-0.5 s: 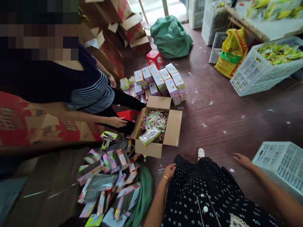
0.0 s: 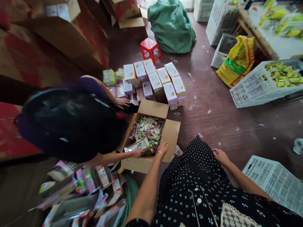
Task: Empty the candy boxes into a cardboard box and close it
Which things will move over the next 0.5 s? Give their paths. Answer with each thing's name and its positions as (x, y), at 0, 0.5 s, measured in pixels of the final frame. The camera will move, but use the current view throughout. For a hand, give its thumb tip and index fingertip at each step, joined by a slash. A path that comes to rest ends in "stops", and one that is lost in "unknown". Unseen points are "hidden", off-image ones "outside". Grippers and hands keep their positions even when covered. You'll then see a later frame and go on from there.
right hand: (215, 151)/(213, 150) (210, 126)/(209, 128)

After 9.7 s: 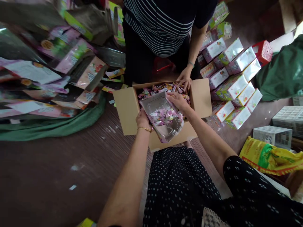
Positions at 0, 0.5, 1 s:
right hand: (163, 95)/(165, 95) (193, 136)/(196, 137) (227, 121)/(233, 125)

